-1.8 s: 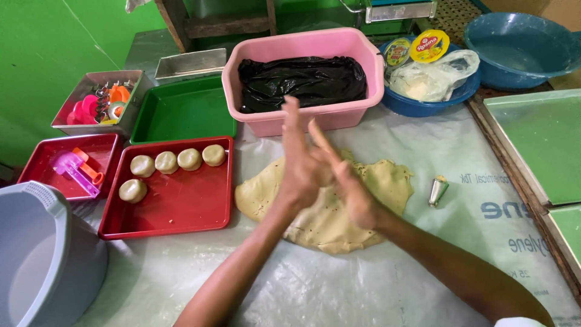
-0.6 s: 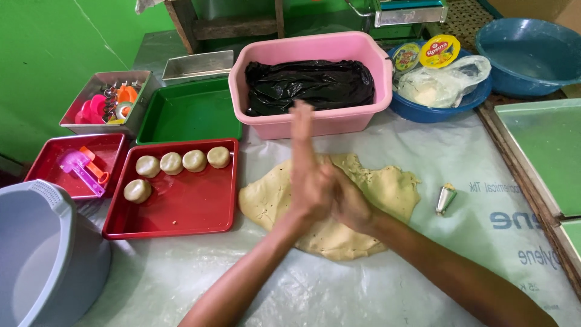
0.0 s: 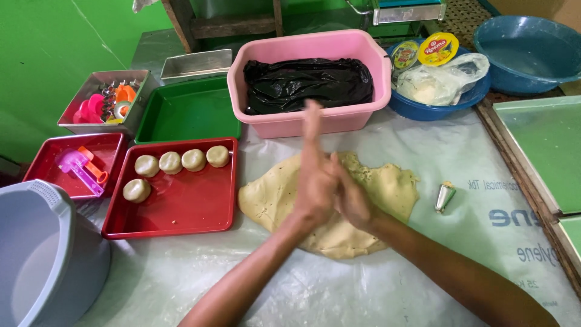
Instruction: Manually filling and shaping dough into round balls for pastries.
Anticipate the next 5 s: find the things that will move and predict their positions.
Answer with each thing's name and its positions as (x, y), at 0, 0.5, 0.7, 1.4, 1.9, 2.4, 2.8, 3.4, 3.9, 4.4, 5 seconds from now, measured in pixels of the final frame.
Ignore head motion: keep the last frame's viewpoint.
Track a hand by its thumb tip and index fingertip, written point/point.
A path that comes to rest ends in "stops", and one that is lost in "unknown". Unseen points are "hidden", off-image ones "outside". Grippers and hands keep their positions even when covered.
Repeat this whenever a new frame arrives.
small dough ball: hidden (366, 178) (318, 181) (316, 179) (327, 159) (331, 155) (331, 163) (330, 165) (333, 173) (332, 164) (336, 168)
left hand: (337, 163)/(308, 100) (389, 203)/(356, 139) (309, 142)/(291, 102) (298, 135)/(283, 103) (337, 152)/(325, 132) (323, 144)/(321, 136) (332, 157)/(325, 133) (335, 162)/(326, 136) (342, 176)/(330, 139) (325, 153)/(318, 135) (346, 175)/(330, 137)
right hand: (337, 157)/(312, 155) (389, 117)/(353, 100) (327, 164)/(305, 172) (323, 166)/(301, 147) (342, 149)/(329, 121) (318, 174)/(323, 143) (320, 181)/(316, 152) (320, 180)/(317, 154) (320, 183)/(316, 161) (318, 179)/(317, 152) (326, 175)/(321, 160)

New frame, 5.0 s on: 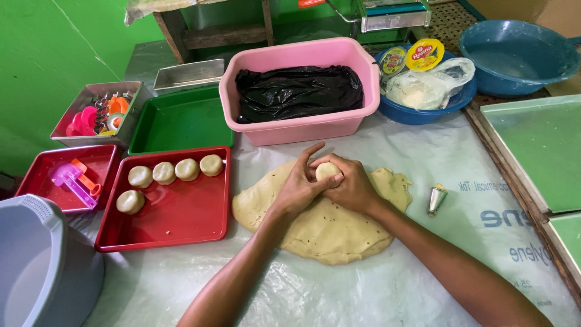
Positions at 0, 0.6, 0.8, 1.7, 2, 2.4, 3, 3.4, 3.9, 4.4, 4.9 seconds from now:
left hand: (337, 180)/(322, 143) (326, 163)/(317, 141) (336, 175)/(322, 145) (328, 165)/(320, 143) (330, 166)/(320, 146) (326, 161)/(319, 144) (318, 156)/(317, 141) (317, 155)/(319, 144) (331, 169)/(321, 143) (322, 158)/(320, 143) (324, 161)/(320, 141)
right hand: (318, 181)/(312, 167) (309, 189)/(307, 163) (315, 182)/(312, 164) (309, 188)/(313, 171) (310, 189)/(314, 171) (309, 186)/(317, 171) (312, 190)/(313, 164) (315, 190)/(316, 169) (314, 188)/(314, 163) (308, 188)/(311, 164) (308, 187)/(310, 155)

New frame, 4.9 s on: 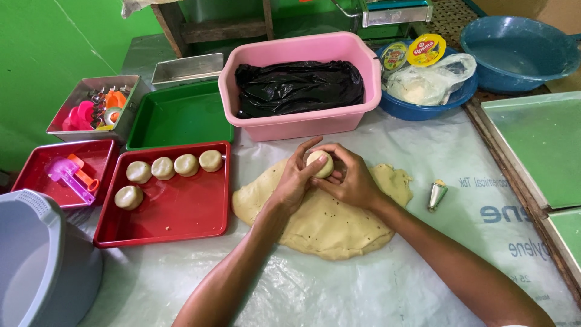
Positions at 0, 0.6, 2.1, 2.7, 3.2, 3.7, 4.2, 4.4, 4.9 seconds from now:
small dough ball: (320, 163) (322, 170) (322, 167) (322, 167) (325, 166) (331, 170) (330, 171) (328, 172) (322, 170)
left hand: (325, 158)/(321, 138) (320, 154)/(319, 140) (320, 154)/(320, 139) (329, 159)/(323, 140) (333, 164)/(321, 141) (334, 171)/(322, 141) (329, 161)/(320, 138) (329, 160)/(321, 138) (326, 157)/(328, 142)
right hand: (309, 184)/(311, 152) (308, 186)/(314, 158) (310, 183)/(312, 160) (311, 179)/(315, 159) (320, 176)/(316, 158) (319, 179)/(316, 163) (312, 181)/(317, 165) (310, 183)/(314, 162) (307, 187)/(316, 166)

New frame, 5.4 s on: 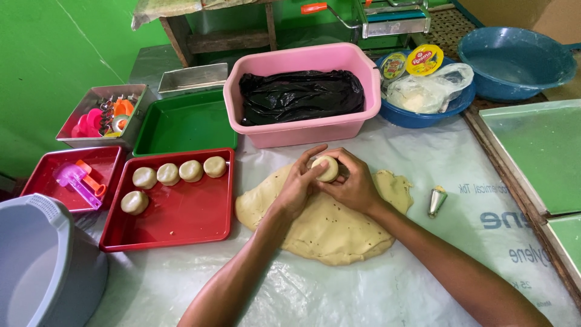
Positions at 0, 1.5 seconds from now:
left hand: (326, 163)/(324, 145) (316, 155)/(321, 146)
right hand: (312, 183)/(319, 160) (320, 172)/(324, 147)

